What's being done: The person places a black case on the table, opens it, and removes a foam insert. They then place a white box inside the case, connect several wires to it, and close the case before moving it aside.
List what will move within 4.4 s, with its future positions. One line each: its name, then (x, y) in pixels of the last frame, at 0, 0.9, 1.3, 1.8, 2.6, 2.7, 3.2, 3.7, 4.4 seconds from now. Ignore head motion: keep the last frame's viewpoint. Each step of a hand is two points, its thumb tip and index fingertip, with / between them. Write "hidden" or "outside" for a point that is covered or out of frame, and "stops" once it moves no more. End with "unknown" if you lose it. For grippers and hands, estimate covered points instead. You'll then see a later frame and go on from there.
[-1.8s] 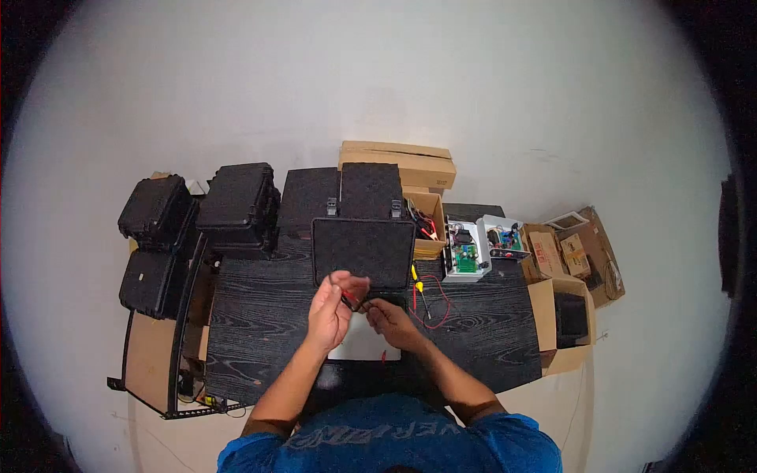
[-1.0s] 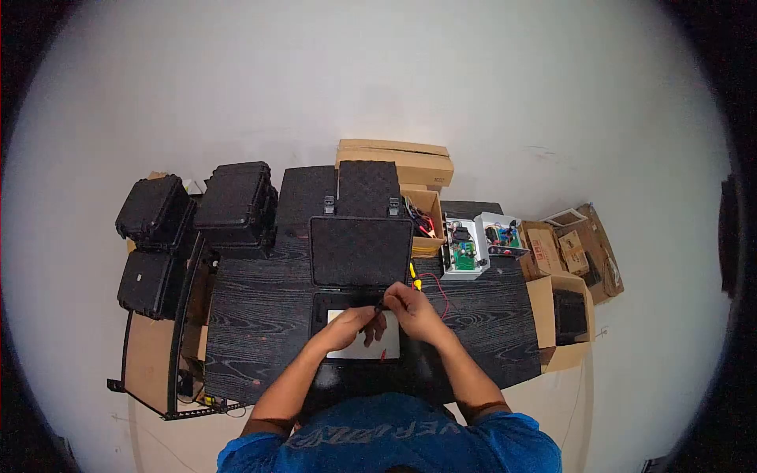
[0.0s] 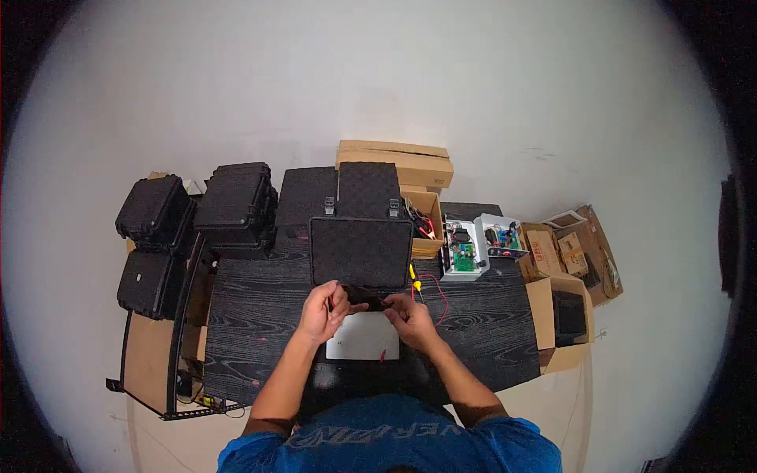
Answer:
thin red and black test lead: (361, 306) (378, 312) (385, 318) (429, 320) (453, 321) (432, 291) (402, 311) (417, 322) (356, 313)
left hand: (334, 283)/(332, 303) (368, 314)/(360, 331) (371, 320)/(362, 327) (356, 313)/(348, 328) (331, 300)/(328, 320) (323, 295)/(322, 316) (293, 290)/(292, 307) (309, 296)/(310, 313) (335, 298)/(348, 303)
right hand: (386, 313)/(385, 301) (390, 310)/(389, 309) (402, 312)/(397, 321) (459, 321)/(472, 320) (486, 277)/(482, 287) (487, 274)/(477, 292) (483, 309)/(491, 323) (478, 324)/(486, 319) (372, 313)/(366, 308)

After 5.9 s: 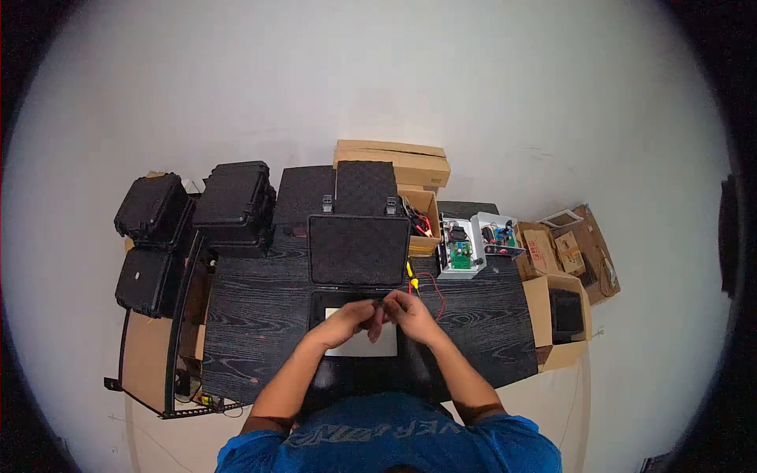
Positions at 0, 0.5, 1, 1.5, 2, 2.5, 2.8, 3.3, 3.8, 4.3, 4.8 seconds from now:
thin red and black test lead: (377, 307) (368, 315) (367, 312) (373, 315) (358, 325) (311, 326) (308, 336) (316, 341) (315, 342) (318, 337) hidden
left hand: (372, 305)/(379, 322) (357, 283)/(361, 282) (353, 296)/(366, 302) (369, 306)/(377, 319) (359, 316)/(366, 332) (315, 329)/(311, 316) (313, 340)/(306, 329) (320, 348)/(313, 333) (317, 352)/(310, 338) (316, 342)/(315, 334) (318, 337)/(316, 336)
right hand: (385, 302)/(383, 309) (378, 320)/(379, 330) (382, 308)/(381, 316) (380, 319)/(379, 311) (366, 325)/(364, 315) (321, 318)/(315, 313) (317, 332)/(306, 323) (322, 336)/(313, 331) (323, 336)/(317, 332) (326, 335)/(322, 332) (336, 332)/(330, 326)

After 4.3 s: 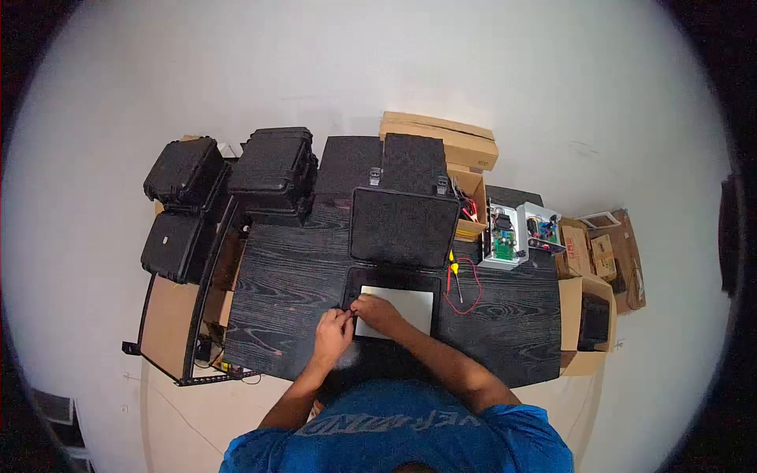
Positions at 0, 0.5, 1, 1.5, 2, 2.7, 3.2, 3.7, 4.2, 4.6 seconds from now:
thick black cable with colored wire ends: (465, 202) (465, 202) (465, 202) (463, 194) (455, 188) (465, 187) (519, 199) (524, 264) (463, 291) (434, 302)
left hand: (349, 321)/(348, 312) (351, 316)/(349, 314) (343, 314)/(344, 299) (348, 316)/(336, 293) (345, 317)/(335, 300) (345, 317)/(333, 300) (383, 295)/(379, 272) (459, 290)/(452, 274) (424, 289)/(445, 279) (432, 295)/(447, 255)
right hand: (359, 314)/(355, 310) (370, 312)/(365, 305) (441, 285)/(439, 281) (465, 211)/(467, 203) (450, 195)/(458, 200) (476, 190)/(481, 196) (527, 215)/(528, 221) (556, 269)/(560, 273) (488, 307)/(490, 309) (453, 308)/(447, 289)

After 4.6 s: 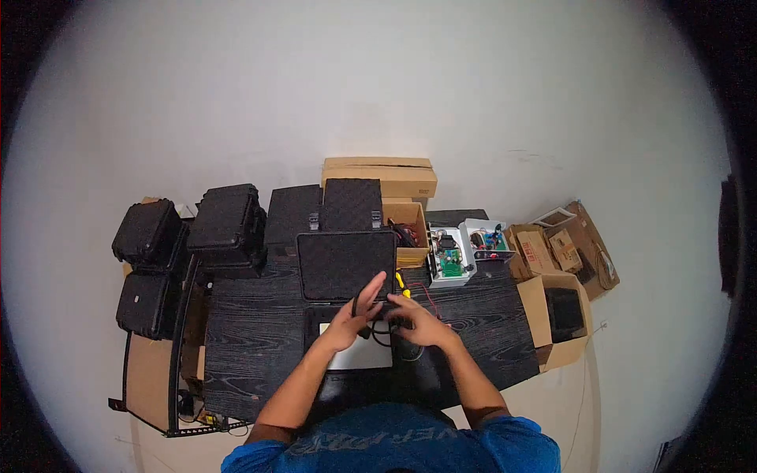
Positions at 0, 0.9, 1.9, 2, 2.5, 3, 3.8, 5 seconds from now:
thick black cable with colored wire ends: (378, 324) (356, 315) (347, 310) (355, 317) (381, 336) (351, 309) (333, 351) (314, 328)
left hand: (372, 317)/(380, 280) (349, 302)/(365, 278) (353, 290)/(369, 285) (363, 304)/(378, 303) (397, 346)/(397, 358) (355, 287)/(371, 288) (340, 330)/(351, 341) (323, 343)/(314, 325)
right hand: (402, 328)/(392, 311) (373, 346)/(372, 341) (373, 346)/(371, 343) (382, 341)/(381, 338) (397, 331)/(394, 331) (382, 334)/(377, 332) (347, 351)/(341, 335) (313, 315)/(309, 312)

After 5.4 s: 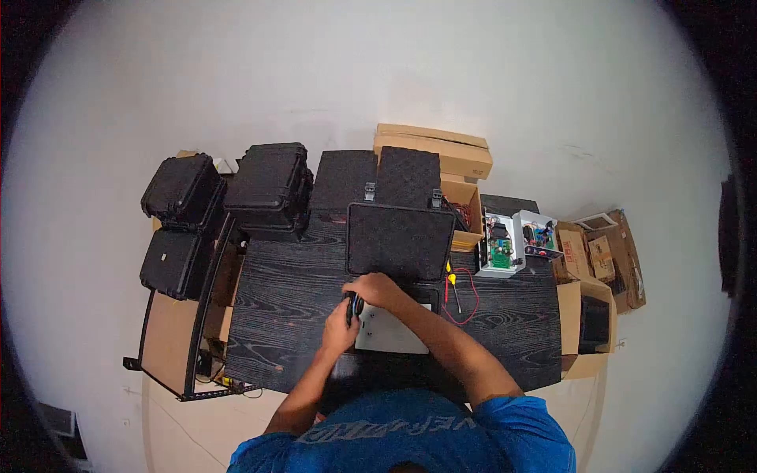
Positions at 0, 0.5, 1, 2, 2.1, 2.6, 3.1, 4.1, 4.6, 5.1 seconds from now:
thick black cable with colored wire ends: (354, 306) (351, 303) (372, 289) (380, 292) (381, 292) (379, 292) (378, 295) (387, 291) stops
left hand: (354, 317)/(347, 298) (354, 312)/(343, 281) (355, 308)/(354, 285) (361, 295)/(371, 280) (364, 296)/(375, 281) (364, 298)/(373, 284) (379, 310)/(379, 293) (385, 290)/(388, 285) (380, 290)/(385, 289) (379, 297)/(379, 295)
right hand: (353, 295)/(348, 291) (350, 288)/(352, 287) (380, 304)/(388, 278) (397, 303)/(393, 289) (397, 302)/(393, 287) (395, 295)/(390, 287) (394, 290)/(393, 287) (406, 296)/(406, 288) (410, 298)/(411, 288) (405, 302)/(407, 293)

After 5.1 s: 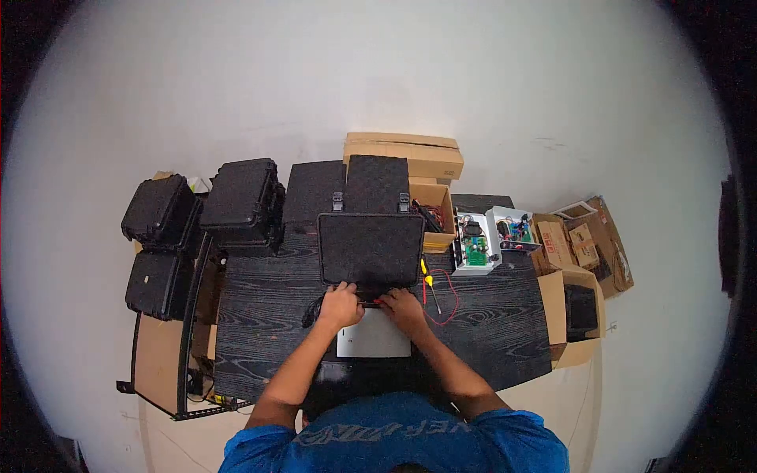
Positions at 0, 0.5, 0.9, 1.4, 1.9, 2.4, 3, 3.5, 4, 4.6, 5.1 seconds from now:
thick black cable with colored wire ends: (363, 302) (343, 301) (331, 305) (333, 311) (332, 315) (332, 308) (336, 305) (336, 301) (337, 304) (346, 302) (355, 302)
left hand: (355, 304)/(356, 302) (343, 305)/(331, 289) (341, 308)/(323, 293) (334, 328)/(327, 311) (340, 325)/(326, 311) (332, 315)/(325, 298) (332, 311)/(331, 297) (330, 304)/(326, 297) (331, 312)/(330, 302) (341, 311)/(336, 293) (346, 314)/(342, 297)
right hand: (382, 306)/(383, 297) (382, 308)/(382, 304) (345, 308)/(340, 295) (338, 303)/(329, 293) (340, 302)/(332, 296) (335, 299)/(334, 293) (337, 304)/(336, 297) (340, 310)/(335, 303) (341, 310)/(339, 303) (355, 305)/(355, 294) (373, 309)/(372, 300)

